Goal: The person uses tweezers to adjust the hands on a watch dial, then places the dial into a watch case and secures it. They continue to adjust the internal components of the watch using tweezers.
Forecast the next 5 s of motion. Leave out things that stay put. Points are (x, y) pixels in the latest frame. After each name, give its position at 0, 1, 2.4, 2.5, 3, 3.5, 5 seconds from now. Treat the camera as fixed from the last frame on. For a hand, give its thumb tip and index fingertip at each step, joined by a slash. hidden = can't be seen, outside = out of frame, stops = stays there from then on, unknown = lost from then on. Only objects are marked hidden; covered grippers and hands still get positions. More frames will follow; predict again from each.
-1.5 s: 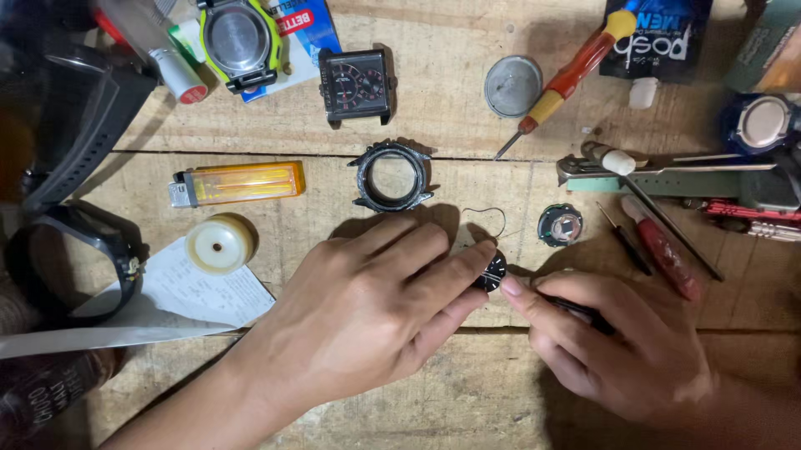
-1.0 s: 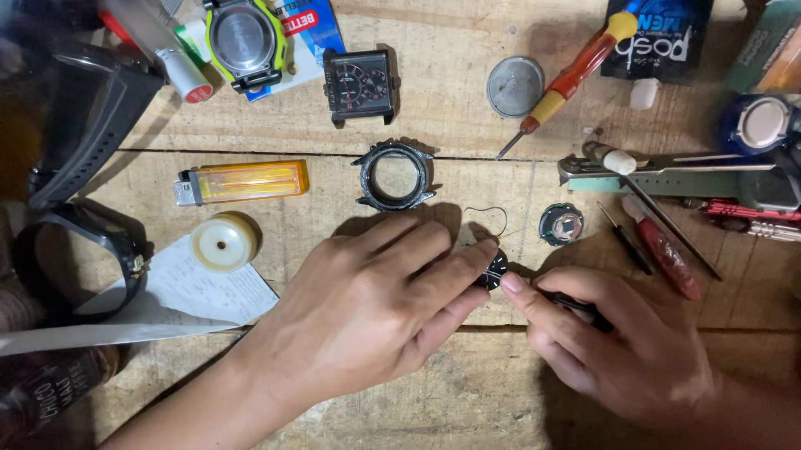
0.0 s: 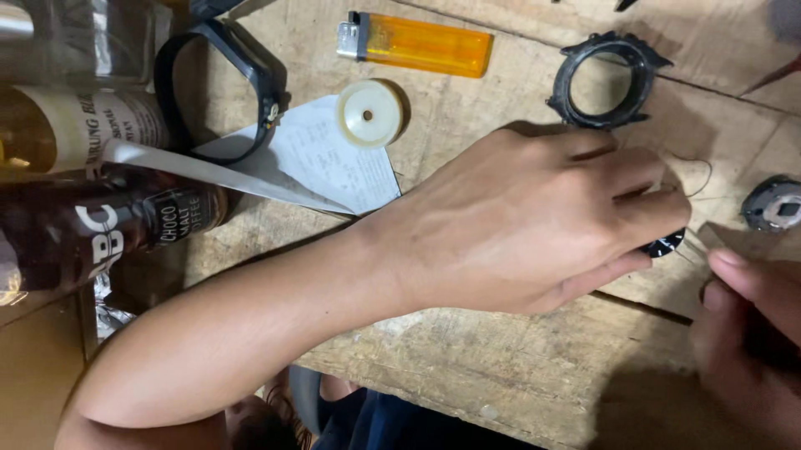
black round watch dial: (660, 235) (685, 218) (768, 231) (768, 239) (749, 252) stops
black tweezers: (755, 312) (774, 255) outside outside outside outside (791, 277)
left hand: (644, 245)/(644, 213) (673, 251)/(668, 207) (766, 247)/(778, 200) (769, 255)/(786, 218) (737, 247)/(745, 251) (732, 245)/(761, 214) (705, 235)/(731, 212)
right hand: (715, 293)/(718, 255) (797, 256)/(767, 227) outside/(771, 240) outside/(780, 254) outside/(746, 244) outside/(762, 241) (768, 265)/(739, 236)

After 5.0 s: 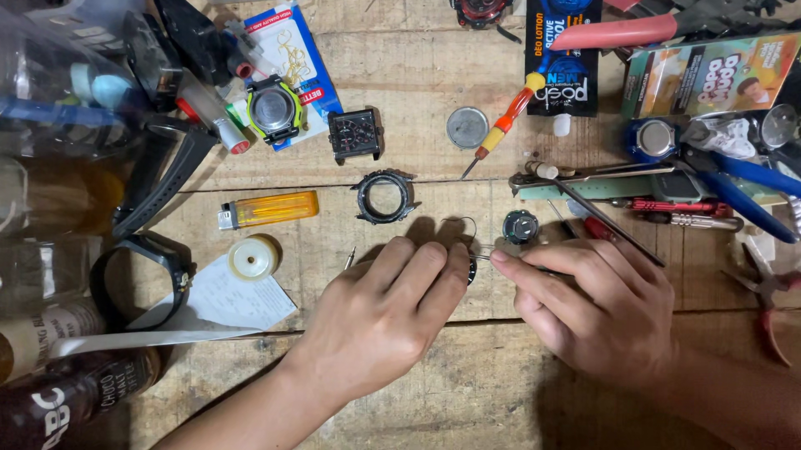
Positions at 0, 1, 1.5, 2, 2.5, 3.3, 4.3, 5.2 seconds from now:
black round watch dial: (468, 269) (471, 266) (455, 267) (456, 264) (457, 254) (454, 256) stops
black tweezers: (541, 270) (541, 270) (531, 269) (528, 272) (528, 268) stops
left hand: (448, 267)/(458, 249) (449, 268)/(462, 248) (433, 250)/(444, 229) (453, 286)/(453, 248) (455, 273)/(452, 251) (436, 260)/(449, 247) (429, 257)/(444, 253) (429, 256)/(443, 251)
right hand: (533, 267)/(499, 257) (530, 266)/(496, 255) (519, 272)/(492, 263) (514, 275)/(485, 263) (517, 268)/(487, 260) (521, 263)/(488, 257) (504, 256)/(483, 253) (502, 257)/(481, 254)

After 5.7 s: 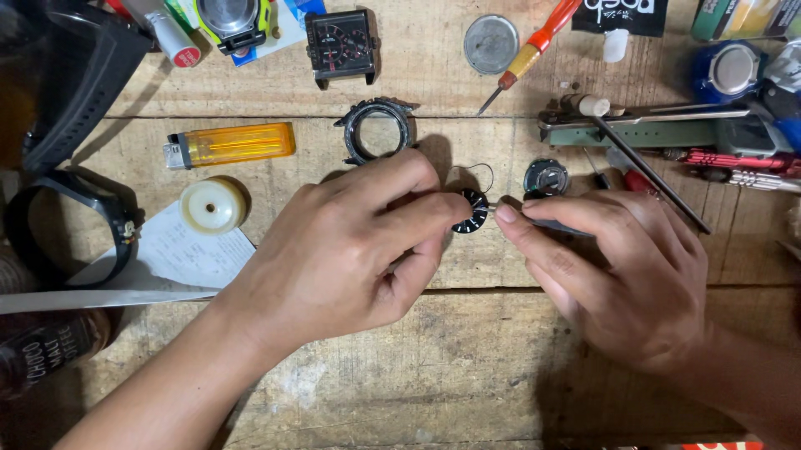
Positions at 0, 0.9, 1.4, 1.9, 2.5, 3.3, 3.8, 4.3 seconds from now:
left hand: (440, 214)/(462, 213) (444, 234)/(461, 214) (450, 217)/(460, 209) (460, 218)/(459, 210) (441, 210)/(459, 201) (458, 211)/(446, 214) (450, 204)/(452, 200) (448, 204)/(450, 203)
right hand: (525, 216)/(501, 208) (526, 212)/(502, 205) (525, 211)/(503, 206) (523, 215)/(501, 208) (523, 213)/(500, 208) (543, 226)/(508, 215) (528, 221)/(505, 215) (526, 220)/(502, 212)

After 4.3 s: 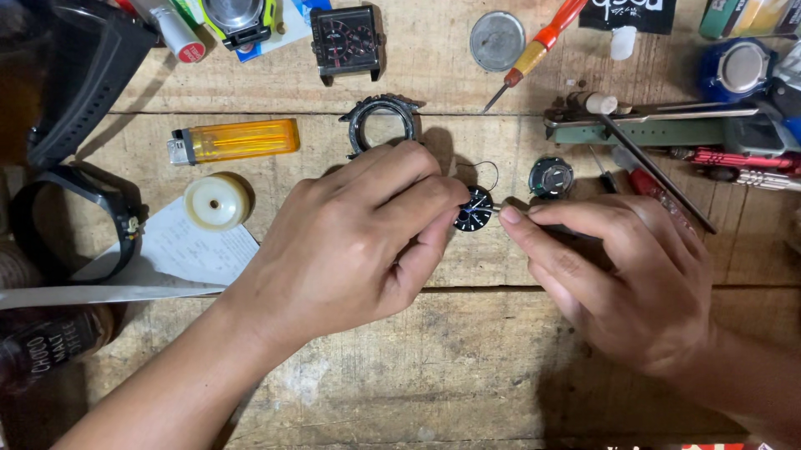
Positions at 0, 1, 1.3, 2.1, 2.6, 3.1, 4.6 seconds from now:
left hand: (452, 201)/(453, 200) (441, 205)/(458, 203) (439, 205)/(460, 203) (444, 211)/(469, 203) stops

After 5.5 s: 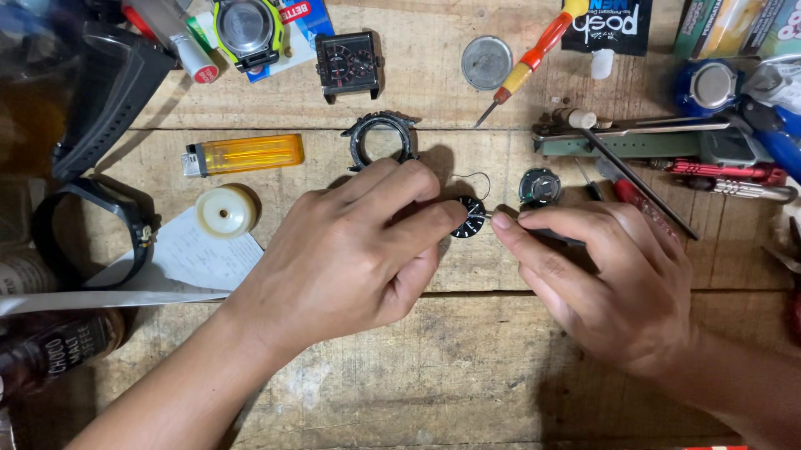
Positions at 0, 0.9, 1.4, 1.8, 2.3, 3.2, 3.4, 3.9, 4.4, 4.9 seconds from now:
black round watch dial: (467, 217) (470, 220) (459, 190) stops
black tweezers: (548, 234) (563, 219) (559, 197) (544, 204) (534, 203) stops
left hand: (437, 222)/(463, 207) (455, 248)/(480, 187) (478, 230)/(449, 156) (459, 219)/(451, 167) (455, 214)/(449, 169) stops
right hand: (517, 223)/(497, 217) (555, 219)/(518, 211) (540, 203)/(514, 185) (520, 200)/(495, 193) (518, 185)/(487, 192) (521, 200)/(490, 190) (516, 206)/(489, 193) (515, 212)/(491, 196) (516, 209)/(490, 195) (518, 201)/(487, 196)

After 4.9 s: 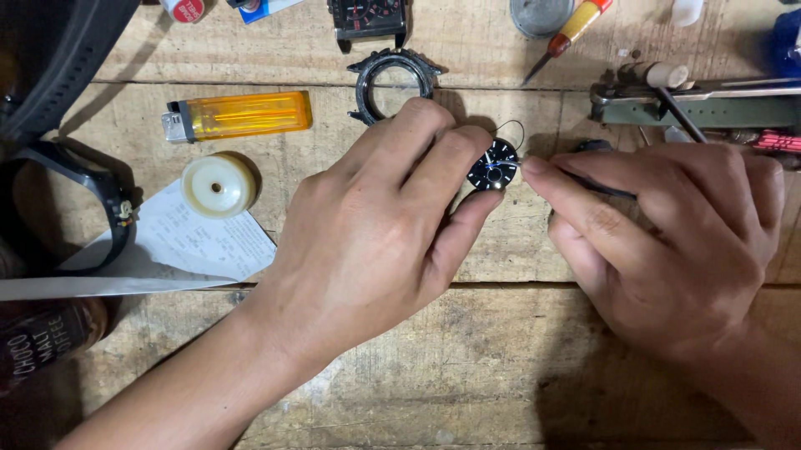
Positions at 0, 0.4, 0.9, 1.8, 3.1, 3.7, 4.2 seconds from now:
black round watch dial: (492, 164) (496, 167) (495, 161) (500, 164) (509, 155) (509, 162) (583, 170)
black tweezers: (589, 184) (589, 183) (591, 184) (595, 181) (634, 216) hidden hidden
black round watch case: (394, 87) (394, 87) (394, 87) (394, 87) (401, 74) (397, 75) (475, 160)
left hand: (494, 189)/(486, 136) (495, 193)/(496, 146) (489, 183)/(484, 182) (514, 188)/(501, 112) (418, 36)/(313, 161) (441, 126)/(405, 26) (513, 232)/(537, 103)
right hand: (565, 176)/(525, 170) (562, 182)/(527, 168) (572, 171)/(531, 167) (587, 168)/(542, 160) (609, 217)/(601, 188) (504, 223)/(504, 133) (562, 215)/(596, 116)

